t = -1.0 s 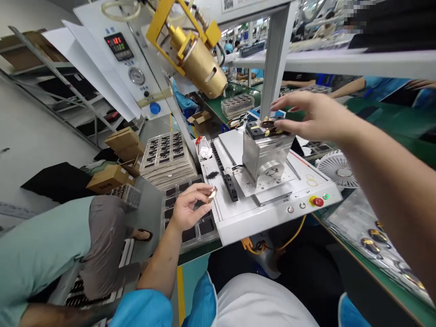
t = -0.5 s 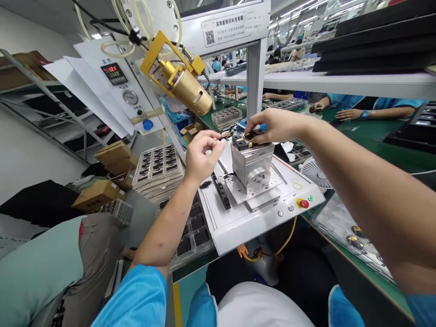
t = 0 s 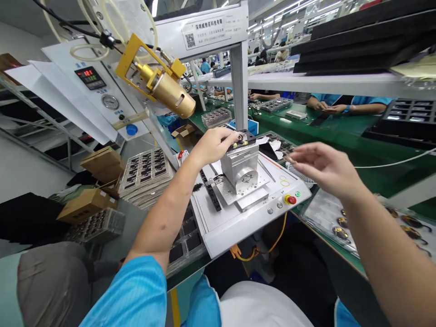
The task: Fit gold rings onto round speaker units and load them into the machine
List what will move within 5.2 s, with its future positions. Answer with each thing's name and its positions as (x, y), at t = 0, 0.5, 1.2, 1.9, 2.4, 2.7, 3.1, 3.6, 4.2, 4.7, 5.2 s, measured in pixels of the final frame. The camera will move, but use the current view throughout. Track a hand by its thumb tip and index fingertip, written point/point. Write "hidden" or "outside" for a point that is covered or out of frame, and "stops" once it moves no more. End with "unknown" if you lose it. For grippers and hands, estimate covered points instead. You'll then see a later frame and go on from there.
gold ring casing: (289, 158) (299, 215) (273, 245) (259, 250) (261, 250) (274, 257) (258, 250) (255, 258) (268, 261) (267, 263) (256, 247)
gold ring casing: (239, 136) (238, 138) (223, 128) stops
round black speaker unit with flex cable: hidden (354, 204) (354, 204) (353, 200) (348, 200) (291, 230) (266, 225) (250, 219) (267, 224) (271, 228) (274, 229)
left hand: (240, 133)/(237, 146) (248, 161)/(243, 142) (270, 253)/(268, 236) (260, 253)/(257, 240) (261, 252)/(260, 240) (273, 266)/(276, 235) (258, 257)/(262, 231) (260, 270)/(248, 227) (273, 280)/(266, 244) (272, 280)/(272, 246) (261, 261)/(253, 229)
right hand: (289, 168)/(292, 155) (293, 215)/(294, 197) (275, 257)/(271, 225) (338, 198)/(350, 203) (336, 196)/(339, 202) (290, 234)/(284, 234) (269, 222)/(274, 226) (262, 205)/(268, 211) (264, 226)/(265, 229) (268, 232)/(267, 230) (268, 229)/(273, 235)

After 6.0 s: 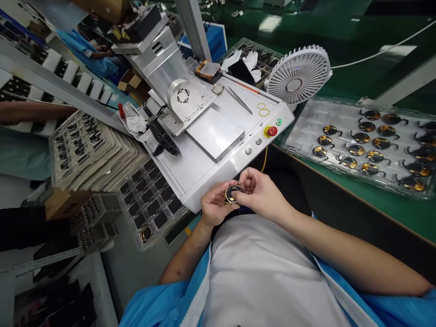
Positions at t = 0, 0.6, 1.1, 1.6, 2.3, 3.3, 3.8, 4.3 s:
gold ring casing: (232, 194) (233, 195) (230, 191) (225, 187) (229, 184) hidden hidden hidden
gold ring casing: (146, 233) (146, 233) (146, 233) (146, 233) (146, 233) (146, 233) (146, 239) (132, 208)
round black speaker unit with flex cable: (233, 193) (233, 194) (230, 190) (225, 187) (229, 185) hidden hidden hidden
left hand: (238, 207)/(227, 185) (238, 207)/(224, 186) (236, 200)/(224, 183) (236, 198)/(222, 175) (237, 193)/(220, 169) (237, 205)/(236, 201) (159, 243)/(152, 242) (133, 213)/(133, 213)
right hand: (233, 195)/(242, 186) (227, 196)/(238, 185) (223, 191)/(236, 192) (237, 129)/(247, 133) (229, 187)/(240, 188) unknown

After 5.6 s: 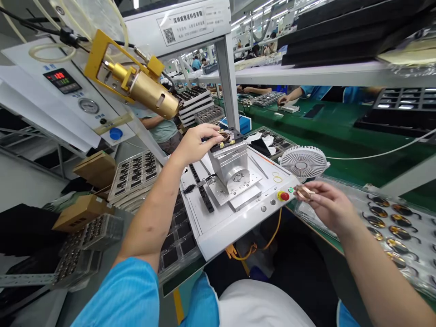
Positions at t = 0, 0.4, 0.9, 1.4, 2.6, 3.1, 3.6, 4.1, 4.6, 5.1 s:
gold ring casing: (303, 193) (303, 213) (291, 208) (294, 218) (256, 247) (262, 256) (247, 254) (266, 265) (258, 258) (247, 246)
gold ring casing: (224, 136) (225, 135) (223, 136) (208, 128) stops
round black speaker unit with flex cable: (342, 206) (342, 206) (342, 206) (342, 206) (351, 202) (271, 238) (251, 226) (258, 221) (260, 227) (262, 233)
left hand: (222, 138)/(223, 141) (224, 142)/(228, 139) (226, 163)/(229, 140) (257, 236)/(257, 228) (258, 254)/(255, 240) (262, 269)/(267, 237) (248, 266)/(248, 228) (275, 285)/(264, 233) (265, 276)/(264, 240) (254, 263)/(245, 231)
right hand: (309, 194)/(305, 186) (307, 212)/(302, 208) (285, 211)/(289, 191) (283, 223)/(282, 203) (335, 196)/(345, 204) (273, 238)/(271, 245) (255, 186)/(263, 187) (256, 224)/(254, 219) (256, 234)/(260, 230) (259, 234)/(266, 235)

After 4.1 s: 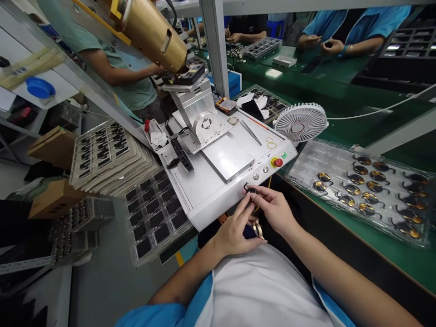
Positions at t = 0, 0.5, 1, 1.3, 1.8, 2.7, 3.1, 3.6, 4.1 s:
gold ring casing: (258, 231) (250, 225) (239, 217) (239, 212) (242, 216) (242, 215) (237, 208) (240, 206) (241, 208)
round black speaker unit with flex cable: (250, 191) (253, 196) (257, 203) (246, 212) (244, 215) (243, 214) (239, 208) stops
left hand: (266, 244)/(256, 202) (257, 238)/(256, 208) (247, 231)/(237, 202) (242, 226)/(236, 202) (245, 231)/(237, 205) (245, 227)/(238, 205) (242, 218)/(234, 195) (245, 215)/(236, 190) (246, 217)/(239, 194)
right hand: (249, 194)/(245, 189) (249, 204)/(252, 199) (252, 204)/(258, 203) (241, 216)/(251, 213) (243, 217)/(250, 209) (236, 212)/(248, 215) (249, 153)/(258, 158) (240, 207)/(250, 212) (241, 209)/(250, 214)

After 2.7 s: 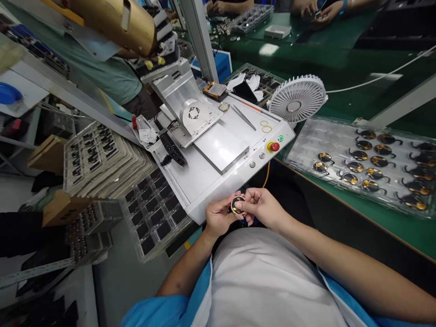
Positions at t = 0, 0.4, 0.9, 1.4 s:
left hand: (243, 218)/(234, 196) (239, 209)/(230, 186) (243, 205)/(231, 181) (244, 207)/(234, 185)
right hand: (231, 204)/(245, 205) (241, 141)/(251, 145) (235, 198)/(247, 201) (237, 199)/(247, 203)

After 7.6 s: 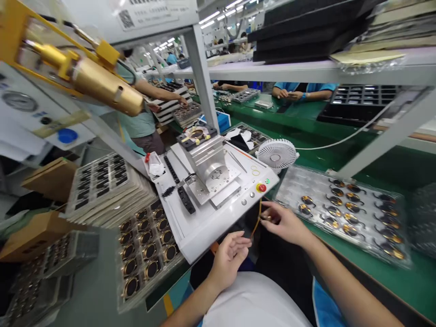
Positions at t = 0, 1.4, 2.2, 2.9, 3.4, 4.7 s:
gold ring casing: (266, 215) (247, 247) (228, 251) (242, 254) (241, 255) (230, 244)
round black speaker unit with flex cable: (307, 200) (280, 214) (229, 223) (239, 222) (242, 225) (229, 244)
left hand: (247, 247)/(244, 232) (250, 253)/(249, 234) (231, 264)/(228, 225) (249, 271)/(242, 232) (245, 268)/(241, 235) (233, 260)/(224, 233)
right hand: (262, 222)/(258, 204) (283, 211)/(276, 207) (237, 183)/(244, 183) (238, 222)/(238, 221) (239, 227)/(242, 227) (226, 246)/(237, 235)

